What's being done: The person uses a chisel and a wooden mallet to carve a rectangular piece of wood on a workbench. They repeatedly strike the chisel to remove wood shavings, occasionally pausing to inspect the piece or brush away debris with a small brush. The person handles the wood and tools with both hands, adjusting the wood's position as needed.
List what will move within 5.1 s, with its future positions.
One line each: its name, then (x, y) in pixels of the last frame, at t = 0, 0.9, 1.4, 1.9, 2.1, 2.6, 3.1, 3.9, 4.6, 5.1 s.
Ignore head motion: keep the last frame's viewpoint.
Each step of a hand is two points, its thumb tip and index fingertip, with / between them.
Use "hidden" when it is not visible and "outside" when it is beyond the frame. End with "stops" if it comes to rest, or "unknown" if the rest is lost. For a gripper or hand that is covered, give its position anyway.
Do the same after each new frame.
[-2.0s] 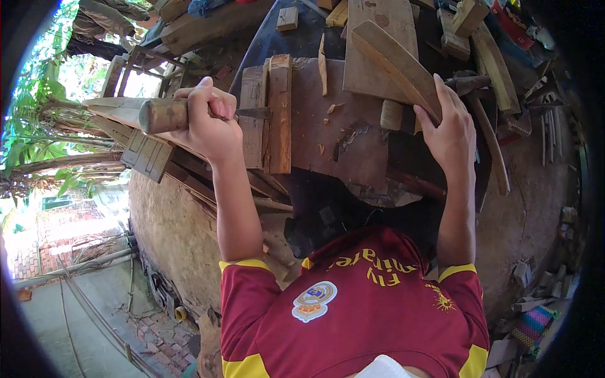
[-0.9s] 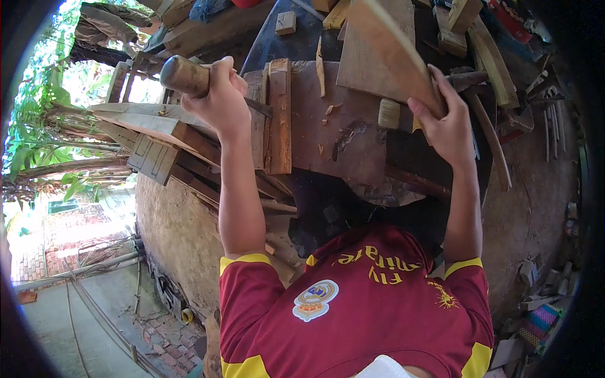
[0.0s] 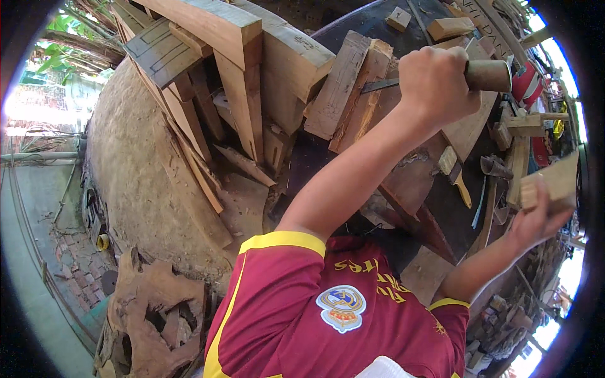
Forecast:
wooden-handled chisel: (454, 77) (459, 145) (372, 113) (342, 62) (363, 52) (420, 43) (450, 67) (460, 101) (469, 171) (469, 160)
curved wooden mallet block: (553, 184) (527, 155) (425, 130) (425, 132) (425, 132) (439, 136) (568, 220) (510, 166) (532, 197) (527, 201)
chiseled orange-brown wood piece: (363, 98) (378, 115) (419, 108) (412, 127) (412, 127) (412, 127) (412, 127) (358, 130) (369, 124) (369, 124)
left hand: (466, 82)/(455, 70) (464, 160)/(460, 144) (411, 117)/(396, 114) (375, 42)/(361, 58) (397, 41)/(382, 54) (448, 54)/(436, 61) (471, 80)/(463, 81) (465, 109)/(458, 98) (472, 185)/(475, 165) (472, 173)/(474, 153)
right hand: (543, 179)/(566, 183) (484, 194)/(521, 181) (422, 192)/(449, 140) (423, 194)/(443, 141) (423, 195)/(442, 142) (435, 192)/(461, 142) unknown

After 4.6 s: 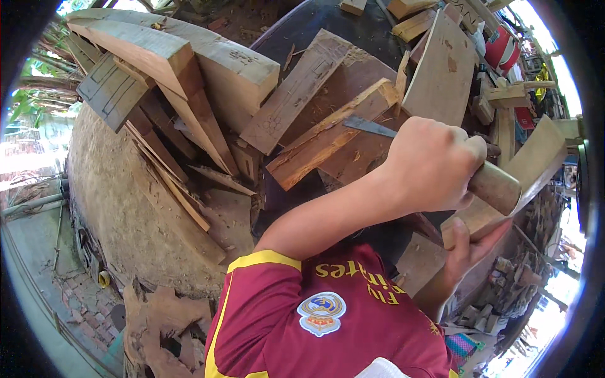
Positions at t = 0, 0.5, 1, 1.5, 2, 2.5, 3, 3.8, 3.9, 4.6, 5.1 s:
wooden-handled chisel: (454, 168) (452, 157) (448, 123) (427, 117) (398, 79) (272, 69) (322, 68) (318, 20) (329, 14) (344, 2) outside
curved wooden mallet block: (525, 180) (520, 184) (527, 164) (501, 163) (493, 194) (411, 158) (410, 163) (412, 165) (424, 159) hidden hidden
chiseled orange-brown wood piece: (333, 134) (333, 134) (333, 134) (325, 123) (358, 116) stops
left hand: (458, 182)/(460, 162) (458, 170)/(458, 149) (457, 141)/(450, 121) (431, 128)/(424, 111) (418, 87)/(404, 89) (319, 29)/(300, 67) (373, 45)/(351, 68) (358, 7)/(341, 25) (366, 6)/(352, 26) outside/(371, 12) (394, 1)/(386, 14)
right hand: (461, 221)/(507, 209) (461, 225)/(510, 211) (478, 215)/(529, 216) (460, 210)/(507, 207) (439, 225)/(484, 223) (388, 227)/(428, 176) (391, 228)/(429, 179) (395, 228)/(429, 180) (406, 223)/(443, 175) (500, 104)/(500, 23) (484, 120)/(494, 43)

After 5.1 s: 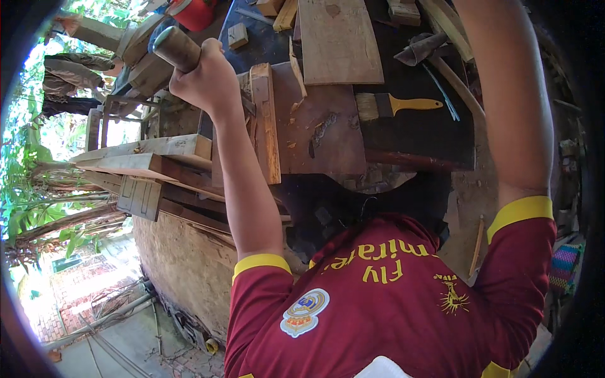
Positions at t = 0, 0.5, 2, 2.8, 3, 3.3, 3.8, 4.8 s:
wooden-handled chisel: (196, 63) (171, 124) (173, 115) (189, 85) (227, 47) (265, 59) (265, 77) (244, 66)
curved wooden mallet block: hidden (276, 38) (271, 94) (202, 46) (285, 17) (388, 10) (345, 70) (291, 110)
chiseled orange-brown wood piece: (266, 123) (266, 123) (266, 123) (266, 123) (266, 123) (266, 123) (266, 123) (284, 145)
left hand: (211, 44)/(215, 56) (157, 96)/(160, 119) (184, 87)/(183, 107) (205, 59)/(210, 71) (238, 36)/(243, 49) (277, 54)/(273, 55) (285, 62)/(270, 62) (270, 39)/(266, 59)
right hand: (301, 48)/(238, 4) (323, 97)/(306, 39) (308, 130)/(290, 89) outside unknown

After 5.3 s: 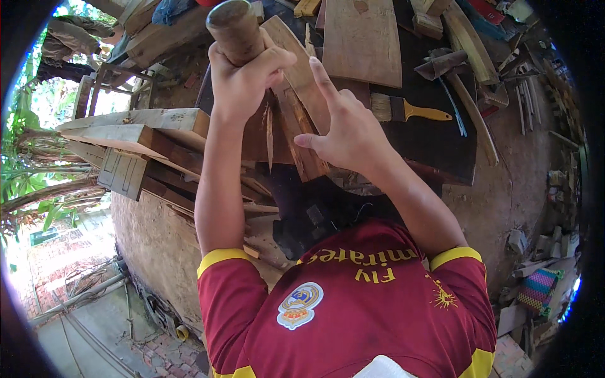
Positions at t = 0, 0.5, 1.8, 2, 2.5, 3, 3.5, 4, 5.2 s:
wooden-handled chisel: (248, 52) (212, 57) (191, 69) (206, 63) (213, 41) (214, 38) (210, 53) (211, 50) (231, 256)
curved wooden mallet block: (302, 76) (297, 73) (291, 78) (292, 78) (305, 73) (320, 68) (339, 62) (322, 149) (370, 51)
chiseled orange-brown wood piece: (297, 128) (295, 122) (292, 118) (295, 119) (323, 130) stops
left hand: (288, 54)/(272, 67) (239, 61)/(215, 72) (216, 39)/(206, 57) (230, 33)/(221, 49) (243, 18)/(240, 32) (243, 19)/(242, 31) (238, 30)/(231, 39) (244, 35)/(234, 42) (261, 223)/(256, 236)

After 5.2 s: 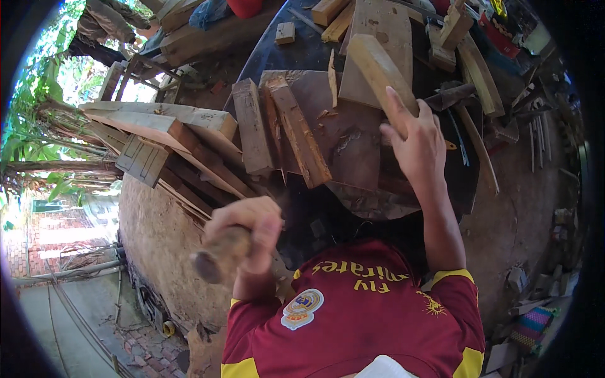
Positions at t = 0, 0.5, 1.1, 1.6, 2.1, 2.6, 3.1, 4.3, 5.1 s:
wooden-handled chisel: (238, 242) (317, 221) (366, 92) (351, 97) (338, 109) stops
curved wooden mallet block: (384, 80) (395, 90) stops
chiseled orange-brown wood piece: (298, 131) (298, 131) (298, 131) (290, 137) (299, 141) (306, 137) (302, 133) (377, 140) (353, 141)
left hand: (270, 217)/(263, 228) (330, 233)/(336, 214) (308, 190)/(317, 195) (320, 188)/(328, 194) (331, 191)/(334, 191) (331, 198)/(334, 191) (332, 204)/(331, 193) (337, 215)/(334, 185) (281, 173)/(285, 171)
right hand: (393, 128)/(390, 92) (352, 233)/(349, 216) (375, 127)/(381, 108) (373, 148)/(376, 127) (345, 181)/(350, 161) (344, 188)/(350, 167) (345, 191)/(348, 171) (350, 193)/(349, 166) (365, 189)/(376, 167)

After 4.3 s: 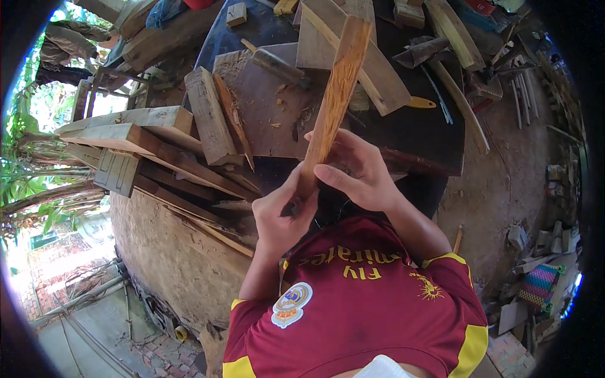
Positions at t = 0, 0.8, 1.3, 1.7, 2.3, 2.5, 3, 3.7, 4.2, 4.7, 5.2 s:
wooden-handled chisel: (299, 78) (299, 78) (299, 78) (299, 78) (299, 78) (299, 78) (299, 78) (295, 82) (414, 35) (423, 45) (419, 47)
chiseled orange-brown wood piece: (336, 104) (314, 111) (341, 116) (421, 55) (377, 22) (372, 21) (362, 13) (384, 20) stops
gray-brown rectangular wood block: (210, 116) (210, 116) (210, 116) (210, 116) (210, 116) (210, 116) (208, 116) (240, 127) (291, 58) (315, 35) (312, 36)
thin pale wood splinter: (250, 45) (250, 45) (250, 45) (250, 45) (208, 6) hidden hidden hidden hidden hidden hidden
yellow-handled paintbrush: (412, 101) (412, 101) (412, 101) (412, 101) (412, 101) (412, 101) (412, 101) (412, 101) (412, 101) (412, 101) (389, 119)
left hand: (313, 194)/(304, 162) (247, 159)/(251, 156) (259, 105)/(205, 76) (250, 75)/(248, 52) (189, 23)/(177, 25) (205, 42)/(183, 37) (222, 132)/(193, 138) (228, 178)/(236, 154) (283, 84)/(284, 84) (322, 50)/(306, 63) (310, 71)/(302, 74)
right hand: (320, 169)/(316, 139) (339, 162)/(349, 137) (359, 175)/(366, 147) (420, 104)/(432, 92) (387, 51)/(400, 44) (376, 47)/(387, 40) (360, 23)/(372, 5) (333, 123)/(325, 104) (432, 79)/(425, 66) (439, 81)/(439, 67) (403, 133)/(403, 120)

